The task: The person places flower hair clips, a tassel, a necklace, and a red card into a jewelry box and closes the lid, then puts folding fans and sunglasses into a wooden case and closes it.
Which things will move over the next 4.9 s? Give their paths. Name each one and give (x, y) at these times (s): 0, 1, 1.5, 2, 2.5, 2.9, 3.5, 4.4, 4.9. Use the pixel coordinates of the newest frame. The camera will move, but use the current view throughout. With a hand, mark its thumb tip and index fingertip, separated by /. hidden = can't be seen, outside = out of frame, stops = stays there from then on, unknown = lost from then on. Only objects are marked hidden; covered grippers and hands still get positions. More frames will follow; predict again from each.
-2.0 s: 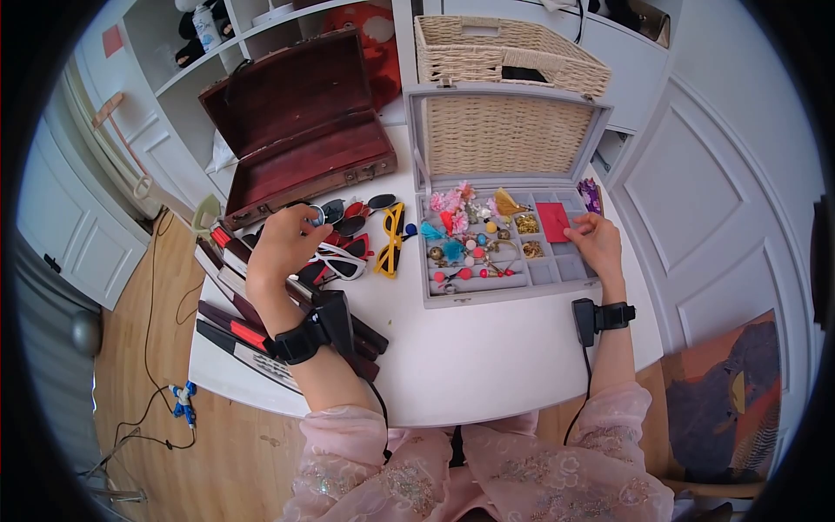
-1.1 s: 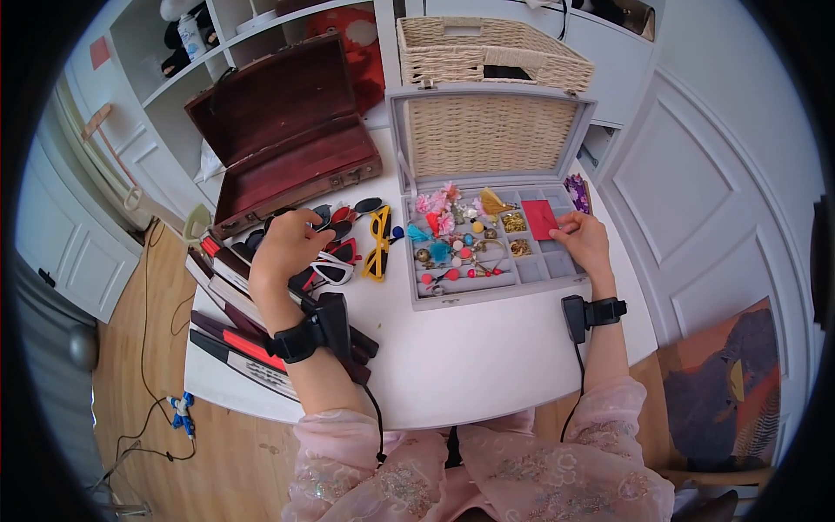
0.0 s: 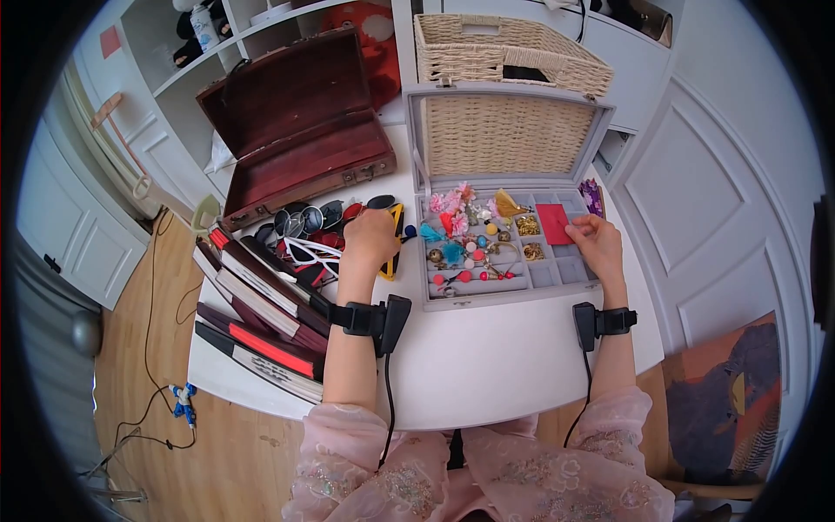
dark blue ball earring: (410, 232) (439, 247) (455, 255) (483, 286) stops
left hand: (394, 240)/(382, 232) (396, 240)/(403, 232) (449, 263)/(455, 248) (475, 285)/(483, 277) (475, 284)/(481, 276) (473, 284)/(478, 274) (453, 283)/(452, 270) (473, 292)/(454, 278) (468, 295)/(454, 280)

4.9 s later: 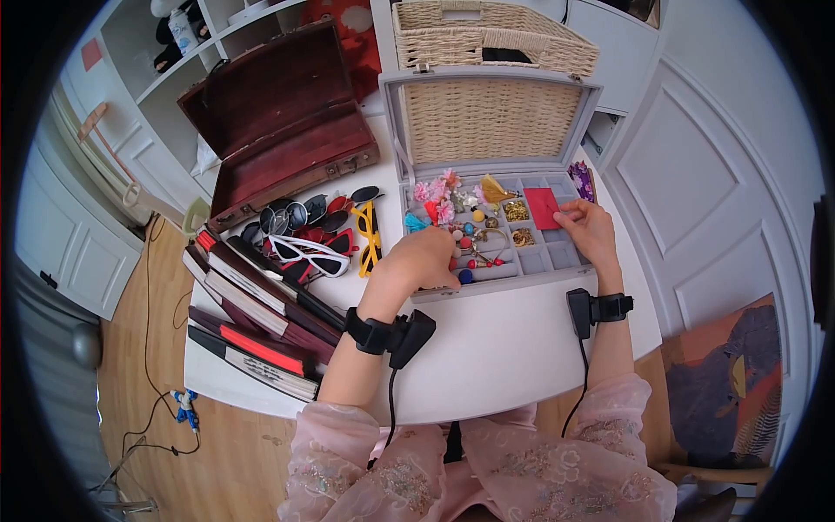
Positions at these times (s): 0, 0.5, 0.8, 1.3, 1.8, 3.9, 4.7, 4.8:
yellow sunglasses: (368, 239) (368, 239) (368, 239) (368, 239) (368, 239) (375, 227) (392, 212) (394, 209)
left hand: (455, 284)/(440, 270) (459, 282)/(435, 271) (464, 285)/(439, 272) (418, 253)/(391, 249) (365, 241)/(352, 240) (363, 232)/(355, 223) (374, 217)/(368, 216) (374, 216)/(369, 215)

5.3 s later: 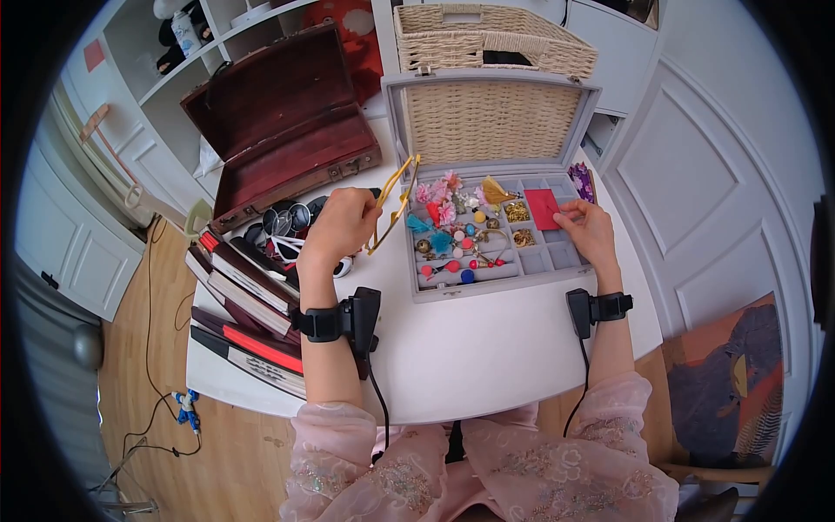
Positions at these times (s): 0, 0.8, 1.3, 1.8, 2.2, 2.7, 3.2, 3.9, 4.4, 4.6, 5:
yellow sunglasses: (397, 204) (374, 223) (376, 238) (378, 241) stops
left hand: (377, 211)/(371, 214) (356, 229)/(351, 229) (363, 236)/(353, 242) (366, 234)/(354, 237) (366, 233)/(355, 237) (369, 234)/(356, 241) (366, 232)/(356, 239) (373, 235)/(358, 242) stops

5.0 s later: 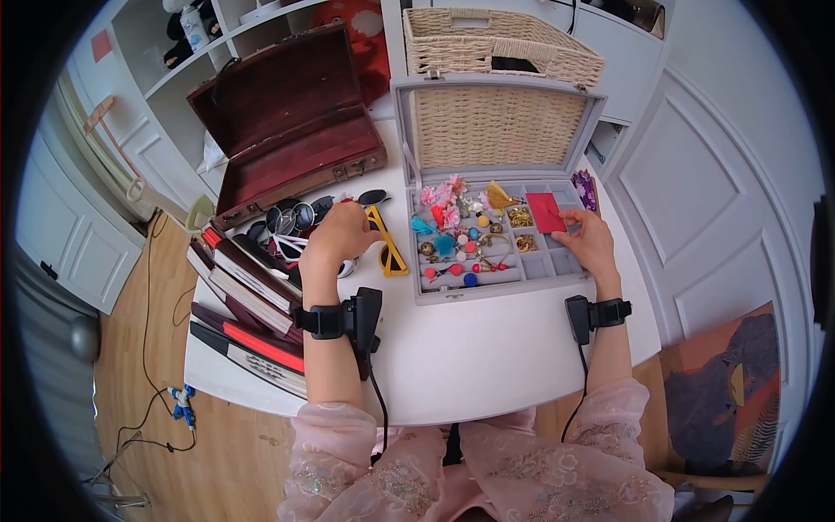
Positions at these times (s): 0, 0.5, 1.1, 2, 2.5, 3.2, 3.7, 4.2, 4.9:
left hand: (380, 240)/(365, 240) (378, 237)/(364, 238) (381, 241)/(369, 237) (380, 237)/(366, 237) (380, 237)/(366, 238) (383, 241)/(373, 233) (387, 242)/(376, 237) (408, 181)/(403, 174) (430, 83)/(415, 69)
right hand: (555, 237)/(564, 217) (555, 237)/(564, 216) (555, 237)/(564, 218) (554, 236)/(564, 217) (554, 236)/(564, 218) (554, 236)/(564, 218) (558, 228)/(566, 216) (575, 209)/(579, 207) (581, 208)/(585, 206)

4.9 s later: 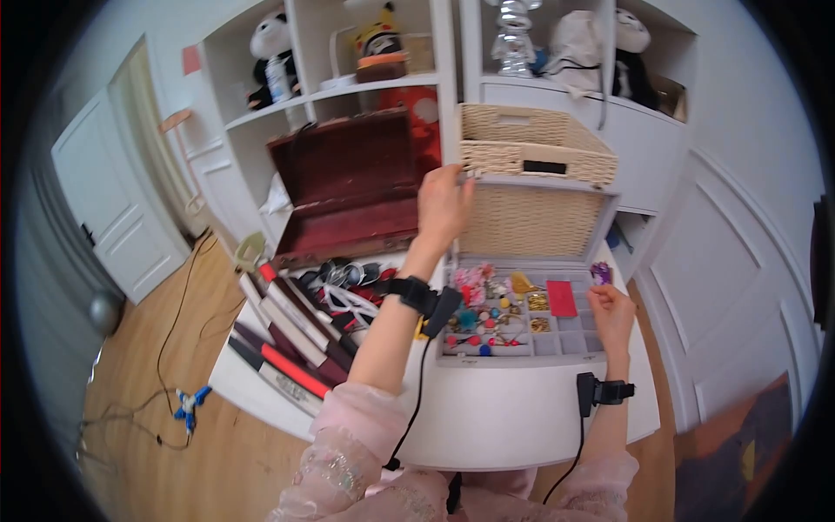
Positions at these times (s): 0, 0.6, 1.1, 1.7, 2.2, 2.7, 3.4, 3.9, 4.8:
left hand: (470, 181)/(460, 167) (471, 185)/(465, 173) (474, 203)/(466, 179) (476, 218)/(469, 180) (475, 222)/(468, 183) (473, 221)/(469, 186) (468, 218)/(467, 193) (469, 219)/(467, 194) (462, 218)/(466, 201)
right hand: (590, 295)/(595, 292) (590, 295)/(595, 293) (590, 293)/(596, 282) (611, 275)/(605, 271) (638, 274)/(626, 266) (631, 273)/(622, 267) (627, 273)/(616, 268) (625, 274)/(612, 269) (620, 273)/(608, 271)

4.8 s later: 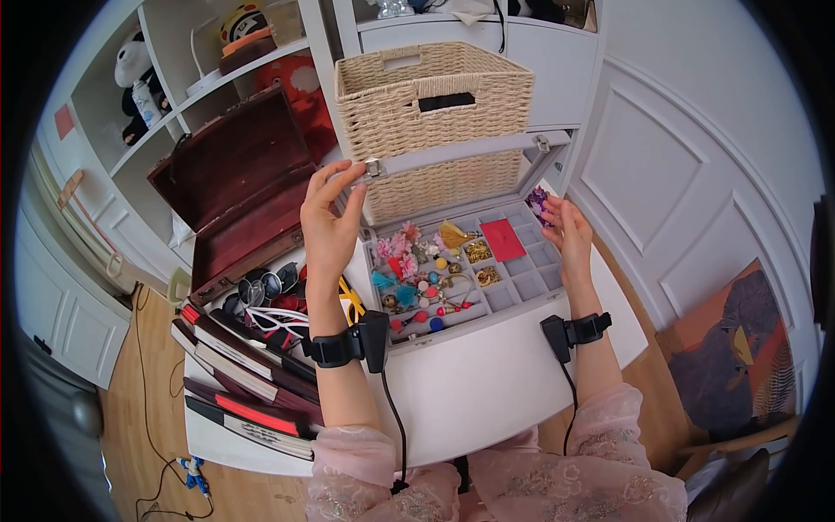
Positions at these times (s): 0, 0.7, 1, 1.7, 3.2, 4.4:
gray jewelry box lid with glass window: (451, 183) (450, 184) (449, 184) (450, 188) (460, 207) (460, 212)
left hand: (361, 187)/(360, 166) (362, 190)/(361, 167) (363, 190)/(362, 167) (364, 197)/(362, 175) (370, 236)/(373, 210) (371, 248)/(382, 220)

